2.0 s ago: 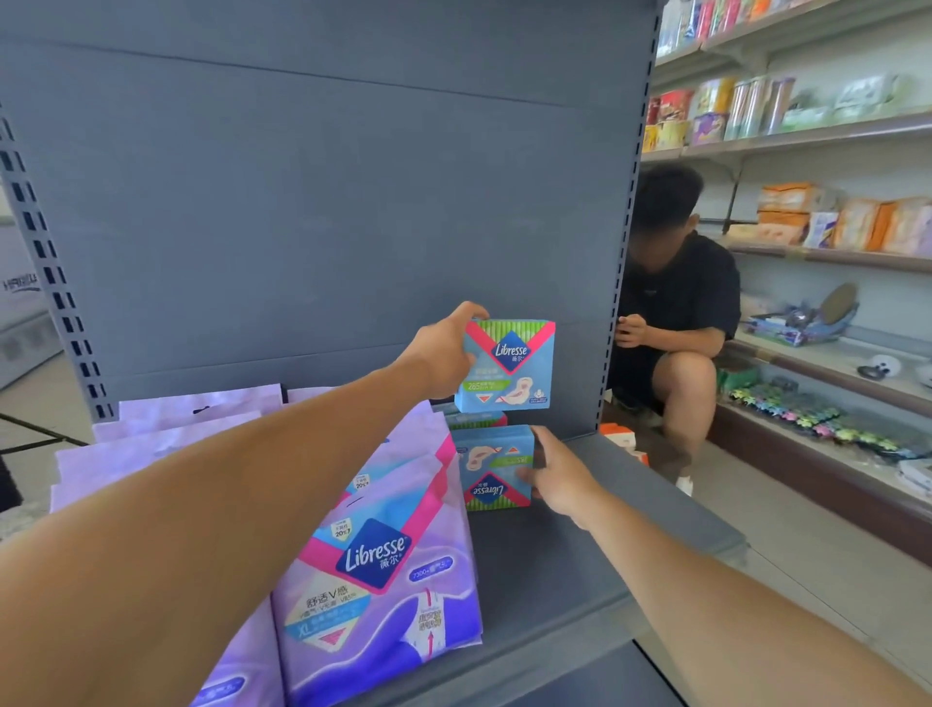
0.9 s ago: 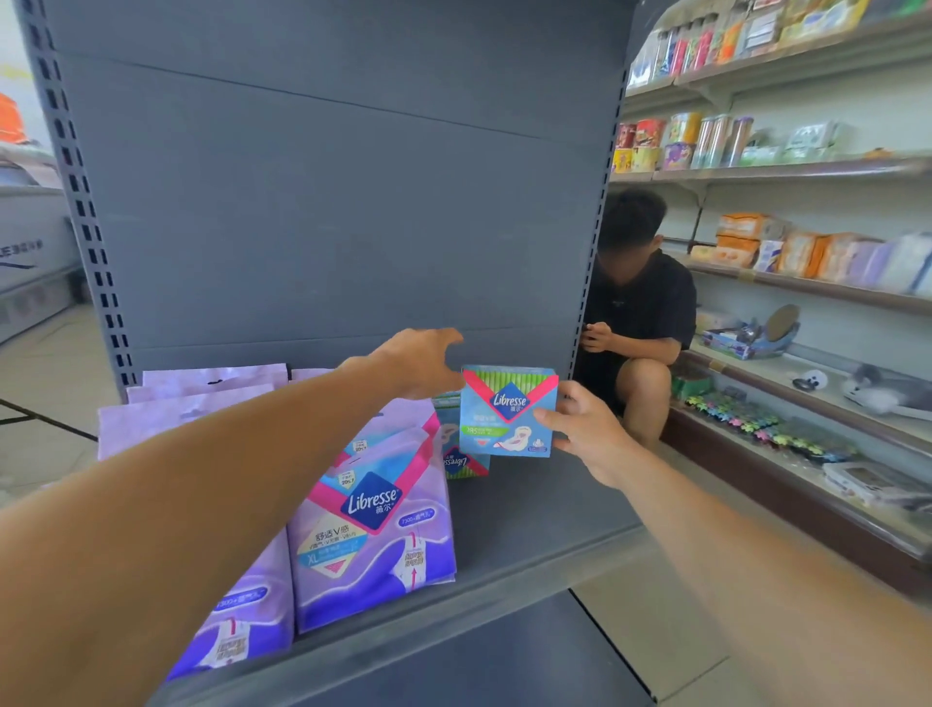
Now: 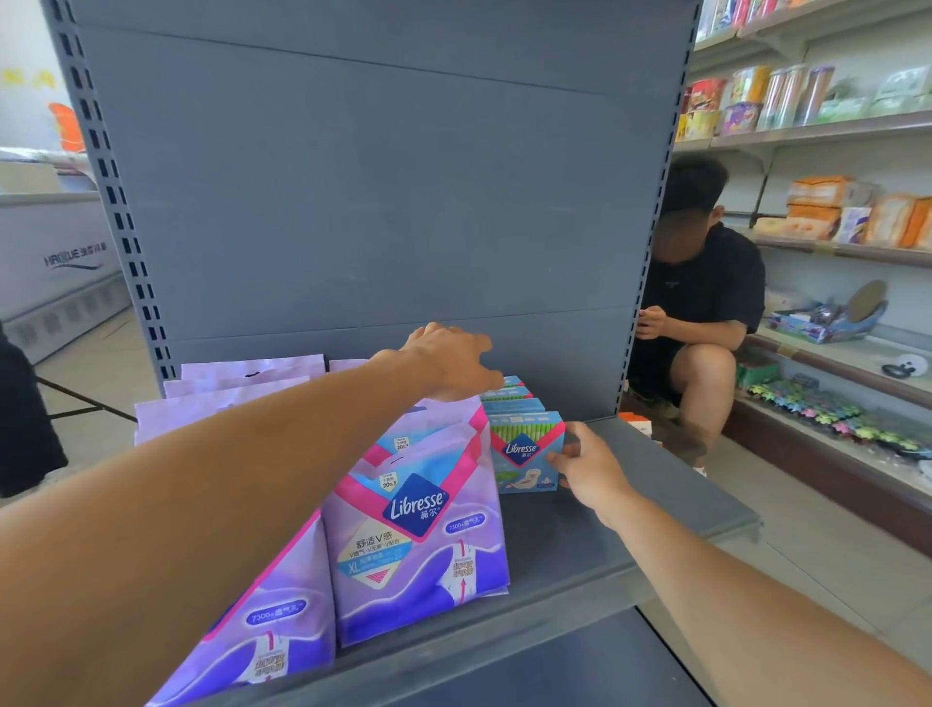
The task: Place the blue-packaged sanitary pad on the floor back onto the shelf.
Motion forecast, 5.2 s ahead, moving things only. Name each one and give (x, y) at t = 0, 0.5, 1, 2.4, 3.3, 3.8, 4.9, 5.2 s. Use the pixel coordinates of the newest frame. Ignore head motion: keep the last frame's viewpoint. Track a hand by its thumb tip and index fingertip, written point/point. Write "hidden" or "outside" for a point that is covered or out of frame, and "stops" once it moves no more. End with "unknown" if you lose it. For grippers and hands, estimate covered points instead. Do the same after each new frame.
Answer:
blue Libresse pad pack: hidden hidden outside outside outside (714, 560) (534, 479) (537, 486)
blue Libresse pad pack: hidden hidden hidden hidden outside (565, 483) (539, 410) (548, 423)
left hand: (498, 371)/(481, 348) (556, 390)/(549, 361) outside/(931, 659) outside (769, 685)/(783, 594) (478, 471)/(506, 389) (487, 411)/(496, 348) (496, 424)/(505, 361)
right hand: (543, 449)/(549, 435) (599, 484)/(607, 444) outside outside outside (725, 546)/(745, 504) (558, 470)/(566, 453) (581, 457)/(582, 459)

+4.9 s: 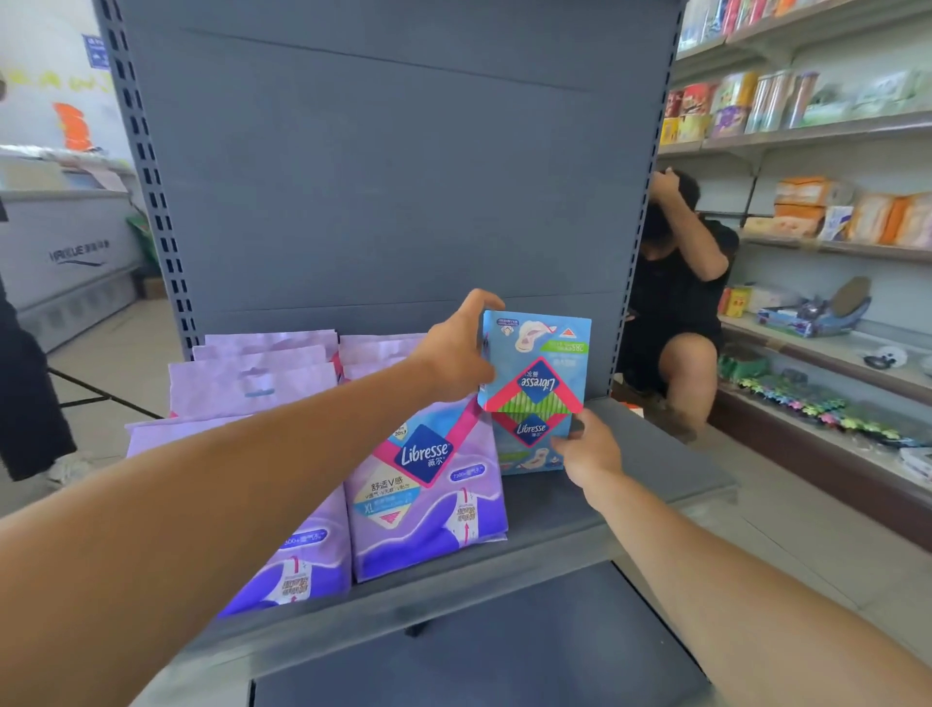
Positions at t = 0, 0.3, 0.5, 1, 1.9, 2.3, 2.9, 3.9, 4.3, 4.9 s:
blue Libresse pad pack: (534, 361) (543, 372) (557, 380) (629, 436) (545, 449) (546, 448) (541, 425) stops
left hand: (488, 372)/(496, 316) (496, 383)/(504, 328) (514, 395)/(522, 336) (565, 599)/(559, 510) (573, 607)/(564, 505) (573, 610)/(565, 508) (682, 633)/(671, 574) outside outside outside
right hand: (552, 435)/(560, 420) (573, 421)/(575, 423) (606, 376)/(587, 392) (652, 448)/(658, 437) (556, 454)/(554, 454) (553, 456)/(563, 467) (727, 602)/(735, 546) outside outside outside

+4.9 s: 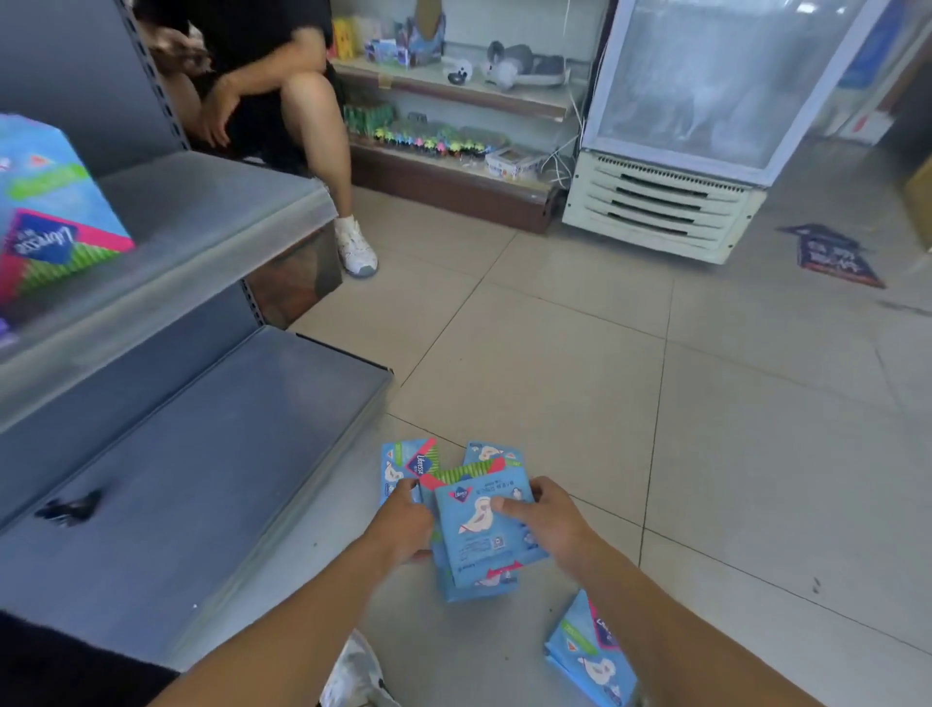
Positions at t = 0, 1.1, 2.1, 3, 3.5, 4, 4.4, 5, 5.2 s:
blue Libresse pad pack: (489, 522) (47, 195) (67, 157) (111, 136) (114, 143) (113, 100) (107, 144) (85, 223) (88, 224)
blue Libresse pad pack: (435, 494) outside outside outside outside outside outside outside outside
left hand: (431, 518)/(440, 483) outside outside outside outside outside outside outside outside
right hand: (493, 507)/(500, 510) (21, 144)/(78, 138) (139, 216)/(101, 140) (148, 151)/(176, 72) (139, 135)/(136, 96) (149, 100)/(123, 43) (122, 102)/(8, 25) (70, 203)/outside (62, 202)/outside

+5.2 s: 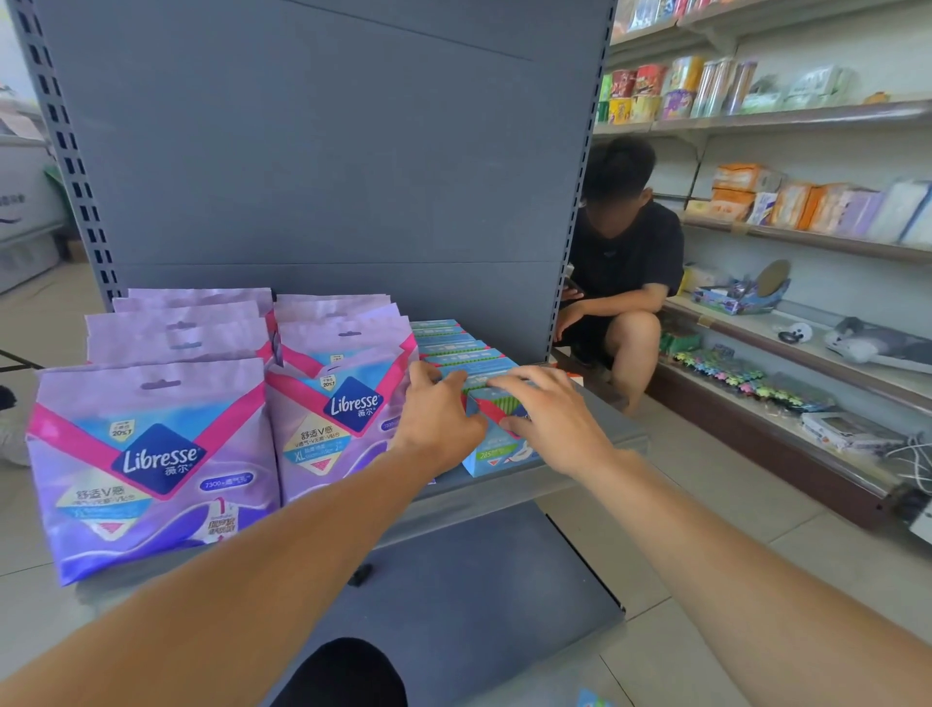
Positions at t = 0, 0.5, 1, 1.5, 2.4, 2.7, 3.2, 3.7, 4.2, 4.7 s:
blue Libresse pad pack: (504, 433) (507, 430) (492, 430) (487, 434) (478, 431) stops
left hand: (476, 410)/(462, 378) (480, 418)/(475, 371) (468, 409)/(465, 384) (486, 416)/(465, 380) (658, 488)/(633, 444) (693, 627)/(677, 589) outside outside outside (801, 695)/(778, 659)
right hand: (500, 419)/(489, 377) (510, 440)/(523, 375) (504, 445)/(517, 414) (511, 456)/(493, 419) (660, 487)/(665, 452) (787, 651)/(803, 618) outside outside outside outside/(881, 694)

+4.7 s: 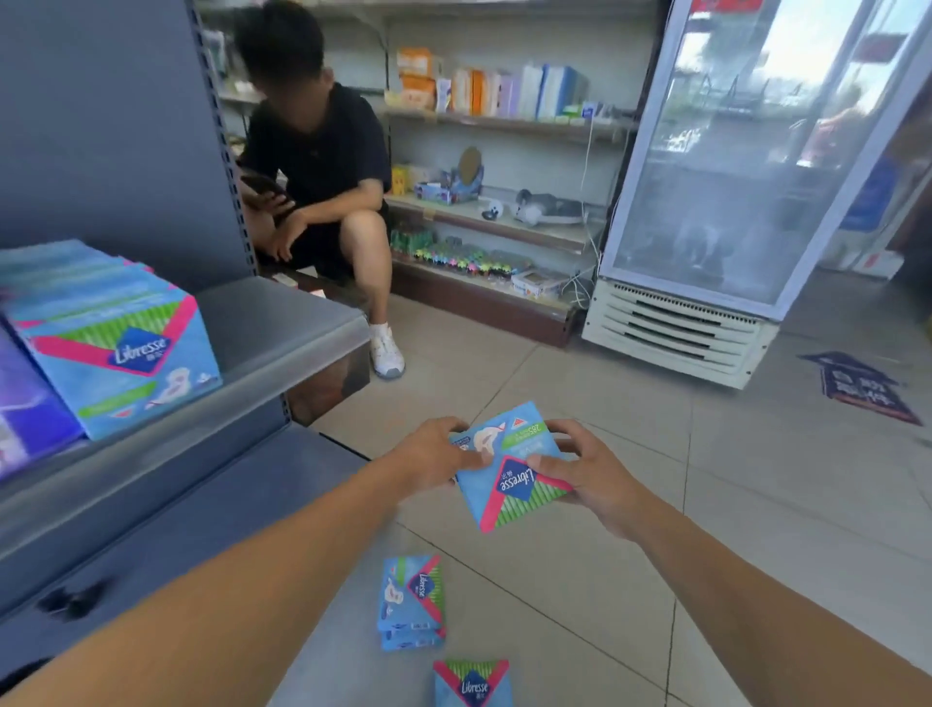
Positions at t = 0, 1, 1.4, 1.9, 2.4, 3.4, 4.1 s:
stack of blue Libresse pad packs: (511, 466) (189, 192) (173, 110) (175, 209) (186, 262) (167, 272) (167, 272)
left hand: (489, 461)/(478, 446) (109, 148)/(105, 110) (105, 88)/(108, 52) (121, 180)/(126, 177) (137, 237)/(135, 228) (185, 222)/(186, 212) (378, 314)/(389, 286)
right hand: (526, 460)/(532, 433) (197, 185)/(226, 142) (173, 91)/(194, 51) (180, 209)/(191, 178) (196, 267)/(200, 234) (230, 254)/(237, 234) (437, 317)/(451, 294)

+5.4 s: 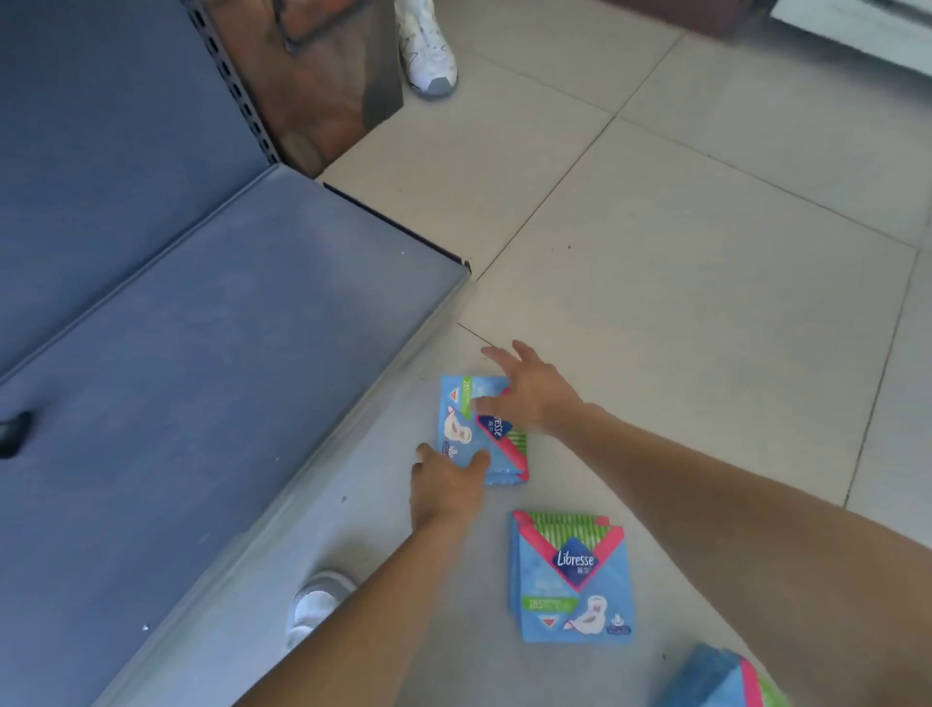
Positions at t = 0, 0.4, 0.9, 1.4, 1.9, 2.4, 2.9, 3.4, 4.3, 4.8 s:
stack of blue Libresse pad packs: (484, 429) (504, 444) (613, 355) hidden hidden hidden outside outside stops
left hand: (482, 450)/(443, 460) (511, 452)/(479, 443) (594, 369)/(568, 343) unknown
right hand: (474, 405)/(485, 349) (495, 436)/(508, 407) (615, 351)/(608, 233) unknown

